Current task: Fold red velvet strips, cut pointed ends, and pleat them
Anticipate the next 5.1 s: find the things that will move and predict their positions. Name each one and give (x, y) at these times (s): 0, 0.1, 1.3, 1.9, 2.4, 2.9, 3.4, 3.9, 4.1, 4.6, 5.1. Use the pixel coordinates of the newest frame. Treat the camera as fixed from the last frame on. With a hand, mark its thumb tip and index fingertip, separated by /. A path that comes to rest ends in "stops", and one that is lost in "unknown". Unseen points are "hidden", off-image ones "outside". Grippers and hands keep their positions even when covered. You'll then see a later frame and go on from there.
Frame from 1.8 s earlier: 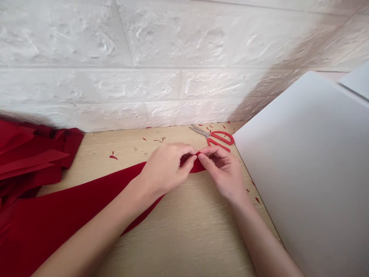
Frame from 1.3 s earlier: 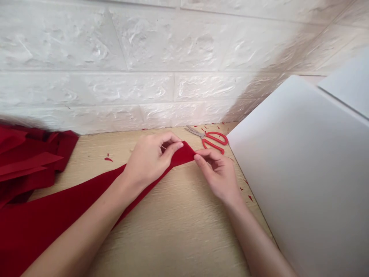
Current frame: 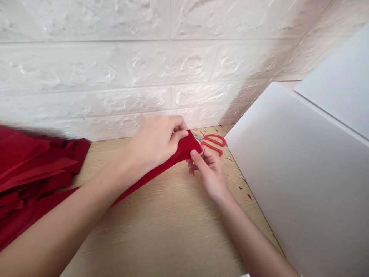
red velvet strip: (138, 185) (138, 184) (79, 197) (97, 188) (100, 183) (103, 184) (103, 187) (101, 188) (97, 188) (94, 192) (95, 191)
left hand: (183, 132)/(185, 138) (184, 129)/(185, 136) (175, 138)/(179, 143) (164, 164)/(173, 167) (165, 167)/(172, 169) (167, 170)/(176, 172) (173, 174)/(179, 176) (165, 155)/(170, 158) (166, 153)/(169, 157) (165, 152)/(168, 156) (176, 160)/(173, 151)
right hand: (190, 149)/(193, 160) (190, 148)/(193, 160) (191, 156)/(192, 155) (190, 162)/(188, 168) (189, 167)/(191, 172) (188, 165)/(185, 167) (188, 164)/(185, 175) (181, 168)/(176, 165) (182, 166)/(180, 163) (182, 163)/(190, 157) (182, 160)/(187, 153)

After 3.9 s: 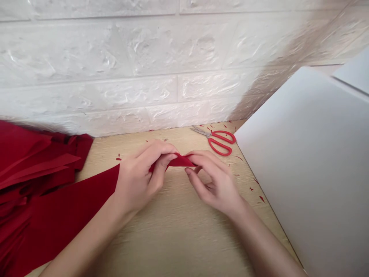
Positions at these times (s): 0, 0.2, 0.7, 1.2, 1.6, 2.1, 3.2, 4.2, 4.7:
red velvet strip: (101, 191) (96, 192) (93, 196) (95, 194) (95, 193) (97, 191) (85, 195) (88, 196) (92, 195)
left hand: (172, 154)/(177, 158) (172, 152)/(176, 157) (171, 151)/(175, 155) (183, 160)/(181, 150) (173, 151)/(173, 151) (180, 162)/(187, 162) (176, 170)/(182, 169) (177, 162)/(180, 165) (175, 159)/(177, 165)
right hand: (189, 169)/(184, 165) (191, 166)/(188, 163) (190, 164)/(199, 157) (190, 160)/(196, 152) (188, 159)/(191, 148) (185, 164)/(190, 145) (181, 169)/(183, 150) (183, 165)/(184, 151) (180, 166)/(181, 154)

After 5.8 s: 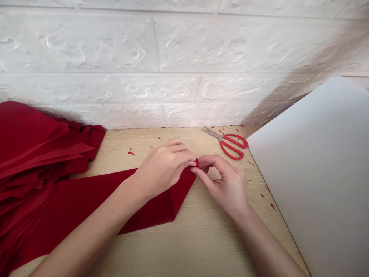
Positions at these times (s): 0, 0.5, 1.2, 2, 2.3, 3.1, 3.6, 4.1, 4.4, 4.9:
red velvet strip: (107, 187) (108, 187) (146, 208) (147, 206) (146, 210) (145, 214) (144, 220) (128, 222) (127, 224) (128, 213)
left hand: (192, 160)/(193, 168) (192, 160)/(195, 159) (188, 154)/(189, 157) (184, 156)/(183, 162) (186, 160)/(185, 166) (188, 164)/(190, 175) (186, 163)/(189, 171) (179, 155)/(181, 165) (183, 150)/(187, 159) (191, 132)/(195, 131)
right hand: (193, 167)/(195, 165) (196, 165)/(197, 167) (200, 160)/(201, 162) (198, 161)/(199, 157) (201, 158)/(199, 158) (202, 167)/(198, 166) (201, 163)/(194, 170) (205, 154)/(199, 160) (195, 155)/(195, 159) (203, 135)/(202, 151)

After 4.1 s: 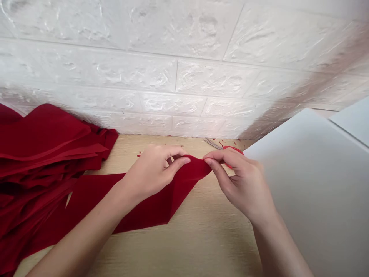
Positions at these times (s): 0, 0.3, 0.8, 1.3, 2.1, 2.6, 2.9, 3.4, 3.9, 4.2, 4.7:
red velvet strip: (147, 209) (146, 211) (152, 198) (160, 193) (150, 191) (152, 191) (152, 190) (155, 191) (155, 191) (155, 193) (157, 193)
left hand: (189, 158)/(189, 167) (193, 155)/(194, 162) (202, 141)/(204, 140) (201, 139)/(203, 147) (199, 148)/(208, 145) (195, 134)/(207, 139) (199, 141)/(206, 138) (193, 137)/(199, 141) (192, 133)/(194, 138) (195, 134)/(199, 139) (198, 137)/(207, 136)
right hand: (209, 159)/(205, 163) (202, 159)/(201, 163) (211, 144)/(208, 155) (212, 137)/(204, 137) (210, 141)/(203, 146) (209, 137)/(198, 142) (208, 136)/(198, 140) (205, 141)/(199, 140) (213, 142)/(208, 144) (206, 139)/(200, 140) (207, 138)/(201, 140)

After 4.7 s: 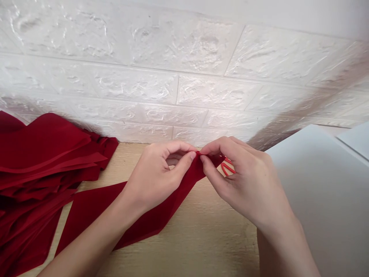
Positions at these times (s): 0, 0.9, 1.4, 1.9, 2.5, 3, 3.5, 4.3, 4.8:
red velvet strip: (153, 218) (149, 215) (146, 216) (149, 217) (151, 218) (150, 213) (152, 217) (147, 196) (144, 212)
left hand: (198, 155)/(207, 154) (190, 150)/(194, 150) (185, 148)/(190, 150) (188, 150)/(195, 151) (196, 157)/(203, 155) (184, 149)/(191, 152) (192, 154)/(197, 158) unknown
right hand: (207, 156)/(202, 158) (213, 153)/(208, 154) (214, 149)/(210, 152) (209, 153)/(200, 144) (203, 157)/(201, 167) (206, 156)/(202, 163) (205, 161)/(200, 164) (210, 166)/(209, 182) (216, 171)/(214, 181)

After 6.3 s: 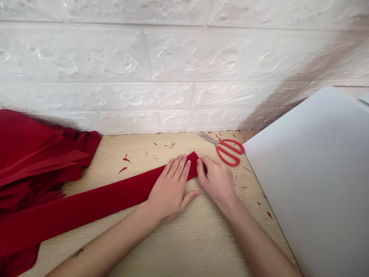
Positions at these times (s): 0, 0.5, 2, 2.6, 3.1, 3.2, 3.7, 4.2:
right hand: (200, 161)/(199, 169) (199, 161)/(199, 166) (197, 160)/(196, 165) (197, 160)/(196, 163) (196, 160)/(194, 160) (196, 159)/(195, 159) (195, 160)/(197, 164) (195, 161)/(198, 167)

